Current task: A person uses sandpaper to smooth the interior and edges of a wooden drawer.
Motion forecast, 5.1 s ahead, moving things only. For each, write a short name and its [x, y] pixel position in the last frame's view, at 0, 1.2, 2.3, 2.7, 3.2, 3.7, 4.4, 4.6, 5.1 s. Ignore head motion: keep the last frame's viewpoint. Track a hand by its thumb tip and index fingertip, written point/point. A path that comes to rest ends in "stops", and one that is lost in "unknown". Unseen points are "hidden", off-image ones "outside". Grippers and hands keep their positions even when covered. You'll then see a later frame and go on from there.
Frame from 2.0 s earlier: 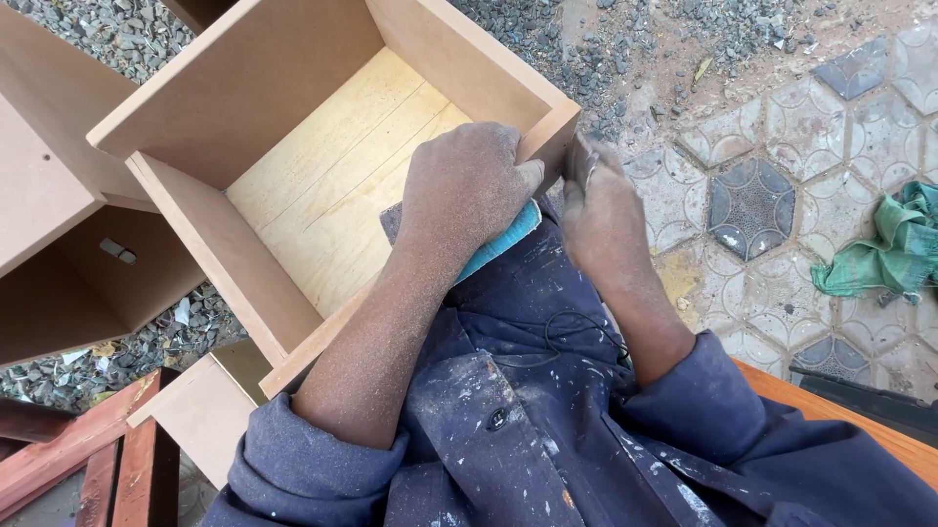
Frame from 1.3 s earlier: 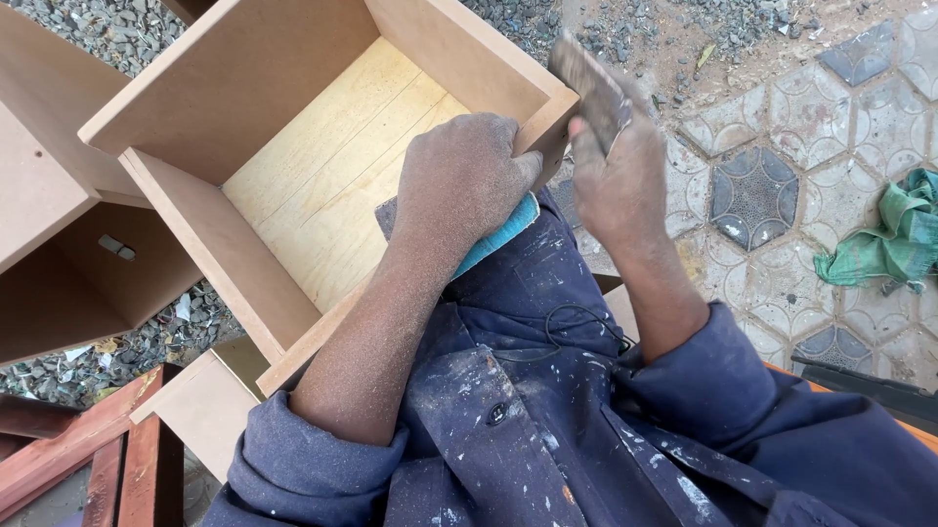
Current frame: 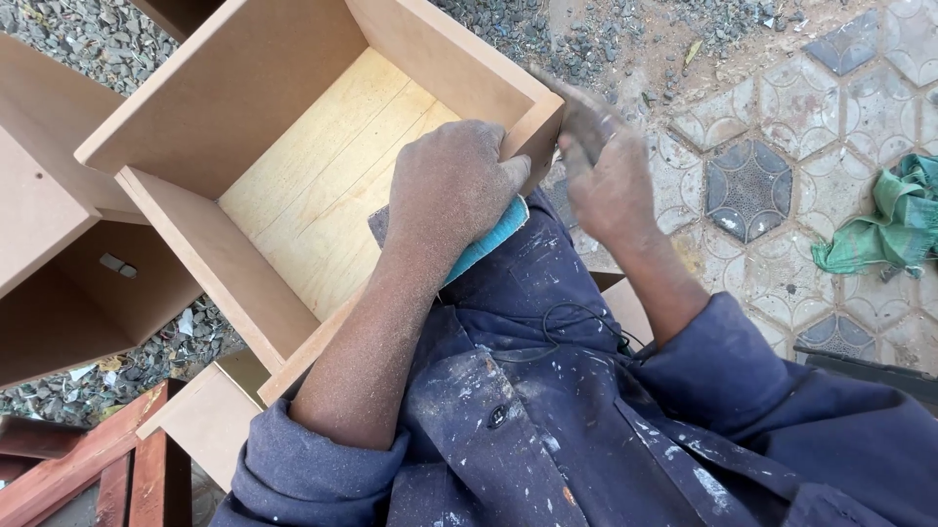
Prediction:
dark sandpaper sheet: [580, 117] [581, 145] [585, 95] [579, 98] [587, 105] [569, 154] [572, 128] [580, 135] [582, 143]
right hand: [562, 137]/[561, 110] [561, 157]/[559, 124] [574, 118]/[571, 71] [569, 120]/[562, 78] [582, 127]/[566, 76] [562, 172]/[559, 124] [560, 161]/[564, 93] [572, 149]/[568, 100] [571, 160]/[561, 129]

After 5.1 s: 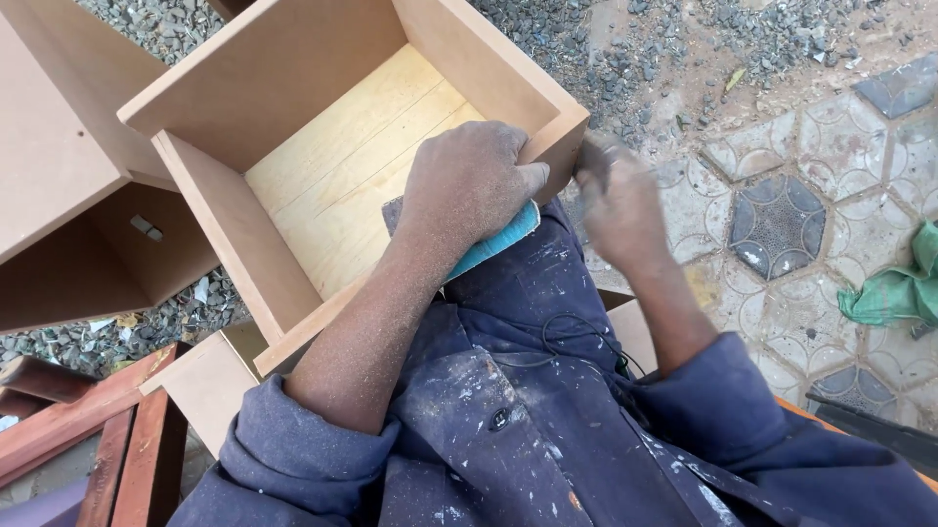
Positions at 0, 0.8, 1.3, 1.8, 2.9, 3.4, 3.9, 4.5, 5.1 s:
wooden drawer with pale plywood bottom: [349, 155] [355, 156] [370, 150] [361, 155] [330, 166] [325, 166] [327, 173] [339, 190] [359, 189]
dark sandpaper sheet: [595, 158] [603, 101] [594, 232] [574, 203] [601, 110] [590, 89] [627, 111] [545, 76] [559, 72]
teal-backed sandpaper piece: [495, 240] [490, 242] [491, 232] [491, 227] [498, 231] [494, 235] [494, 236] [393, 297] [328, 261]
left hand: [537, 165]/[519, 176] [532, 158]/[513, 180] [542, 156]/[520, 169] [563, 139]/[521, 158] [545, 149]/[501, 173] [540, 141]/[515, 156] [535, 164]/[514, 165] [425, 211]/[411, 216] [332, 164]/[286, 133]
right hand: [582, 173]/[575, 142] [601, 132]/[587, 79] [600, 248]/[590, 237] [587, 212]/[575, 140] [587, 155]/[619, 81] [577, 148]/[594, 81] [594, 159]/[595, 132] [519, 145]/[516, 148] [533, 132]/[524, 139]

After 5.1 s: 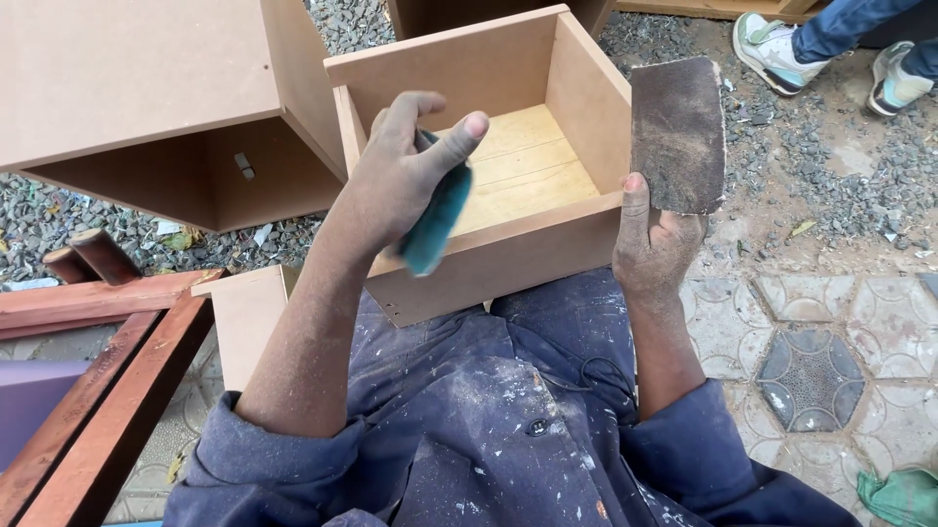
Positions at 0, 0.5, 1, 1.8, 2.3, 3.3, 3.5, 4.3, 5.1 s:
wooden drawer with pale plywood bottom: [487, 164] [460, 155] [461, 155] [461, 155] [461, 155] [461, 155] [461, 155] [476, 153] [471, 155]
dark sandpaper sheet: [677, 135] [657, 118] [499, 78] [437, 113] [442, 116] [434, 139] [457, 141] [781, 157] [701, 187]
teal-backed sandpaper piece: [435, 212] [417, 256] [420, 193] [405, 152] [418, 150] hidden hidden hidden hidden
left hand: [487, 131]/[443, 107] [468, 241]/[459, 204] [429, 145]/[417, 147] [347, 77]/[375, 58] [349, 81]/[414, 55] [429, 101]/[397, 100] [445, 109]/[413, 106] [519, 252]/[478, 251] [535, 276]/[512, 272]
right hand: [638, 174]/[626, 180] [620, 154]/[623, 160] [501, 95]/[500, 101] [455, 158]/[478, 122] [456, 155]/[450, 150] [453, 144]/[472, 127] [466, 145]/[495, 128] [731, 183]/[805, 125] [723, 157]/[694, 149]

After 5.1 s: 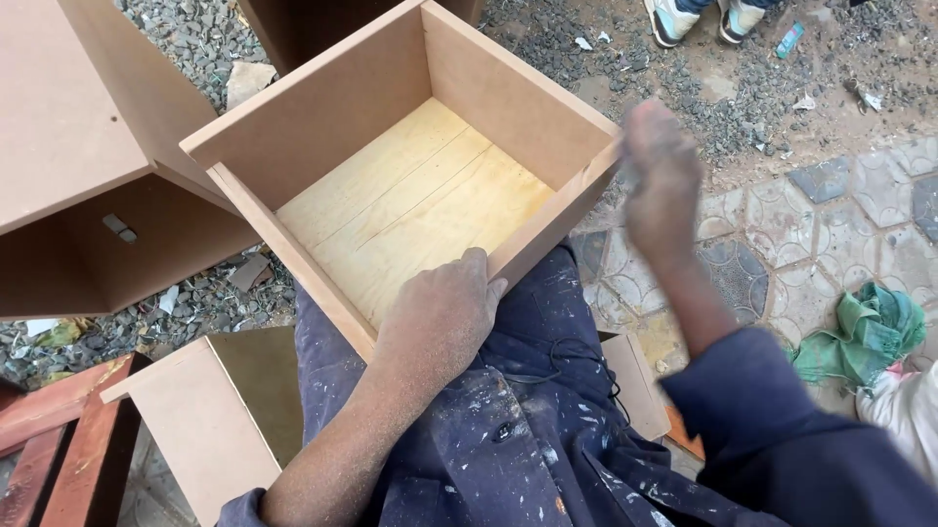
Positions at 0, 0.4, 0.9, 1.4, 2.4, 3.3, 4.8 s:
wooden drawer with pale plywood bottom: [402, 179] [401, 170] [415, 178] [441, 189] [422, 185] [385, 174] [384, 172]
dark sandpaper sheet: [630, 158] [634, 182] [575, 218] [586, 225] [584, 186] [622, 178] [608, 152]
left hand: [501, 285]/[475, 285] [498, 276]/[483, 268] [498, 281]/[486, 253] [516, 276]/[501, 261] [514, 269]/[490, 238] [494, 264]/[476, 239] [502, 263]/[484, 242]
right hand: [644, 126]/[615, 122] [638, 168]/[651, 133] [569, 190]/[597, 144] [601, 198]/[628, 156] [590, 164]/[606, 124] [606, 169]/[623, 159] [632, 153]/[596, 138]

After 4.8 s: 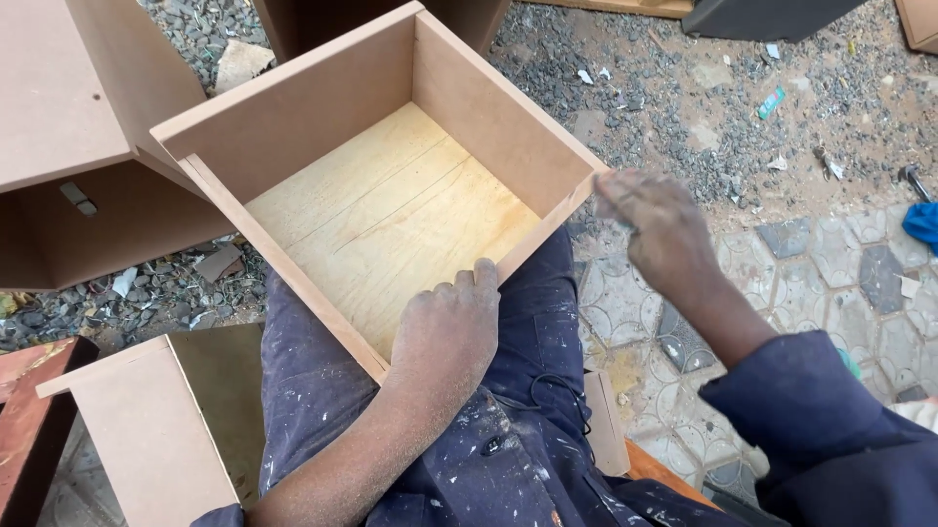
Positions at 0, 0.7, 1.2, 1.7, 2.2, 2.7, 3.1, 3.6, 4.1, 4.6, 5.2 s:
dark sandpaper sheet: [610, 202] [500, 275] [553, 209] [509, 246] [492, 262] [537, 232] [528, 264] [528, 278] [625, 216] [613, 187] [562, 237]
left hand: [494, 297]/[478, 273] [494, 308]/[454, 243] [491, 304]/[453, 243] [486, 304]/[457, 258] [489, 290]/[454, 258] [484, 293]/[452, 299] [486, 298]/[461, 292] [485, 298]/[464, 288] [483, 292]/[468, 284] [479, 299]/[472, 279] [478, 305]/[476, 287]
right hand: [633, 207]/[600, 187] [519, 259]/[508, 264] [573, 198]/[576, 212] [536, 240]/[542, 254] [533, 260]/[502, 268] [576, 249]/[530, 225] [529, 285]/[521, 217] [535, 290]/[519, 238] [604, 233]/[616, 185] [629, 196]/[610, 170] [561, 231]/[542, 225]

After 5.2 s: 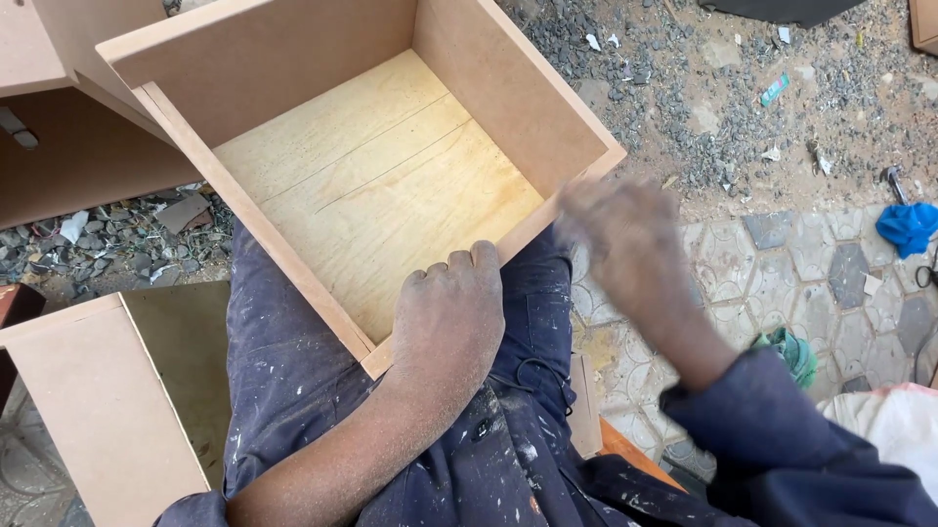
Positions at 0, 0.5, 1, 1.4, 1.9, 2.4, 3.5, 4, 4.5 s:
wooden drawer with pale plywood bottom: [369, 158] [373, 157] [375, 164] [376, 165] [384, 163] [391, 157] [392, 162] stops
dark sandpaper sheet: [575, 220] [616, 183] [541, 232] [531, 213] [565, 188] [534, 205] [537, 235] [524, 253] [544, 240]
left hand: [477, 288]/[476, 267] [477, 285]/[474, 275] [464, 273]/[472, 285] [485, 277]/[466, 286] [489, 282]/[472, 279] [488, 279]/[468, 274] [491, 276]/[471, 273] [484, 262]/[469, 271] [487, 277]/[468, 274]
right hand: [575, 213]/[554, 205] [628, 181]/[611, 167] [570, 242]/[528, 202] [556, 228]/[567, 227] [568, 205]/[618, 193] [576, 223]/[530, 199] [533, 272]/[557, 188] [556, 272]/[524, 209] [560, 268]/[536, 201]

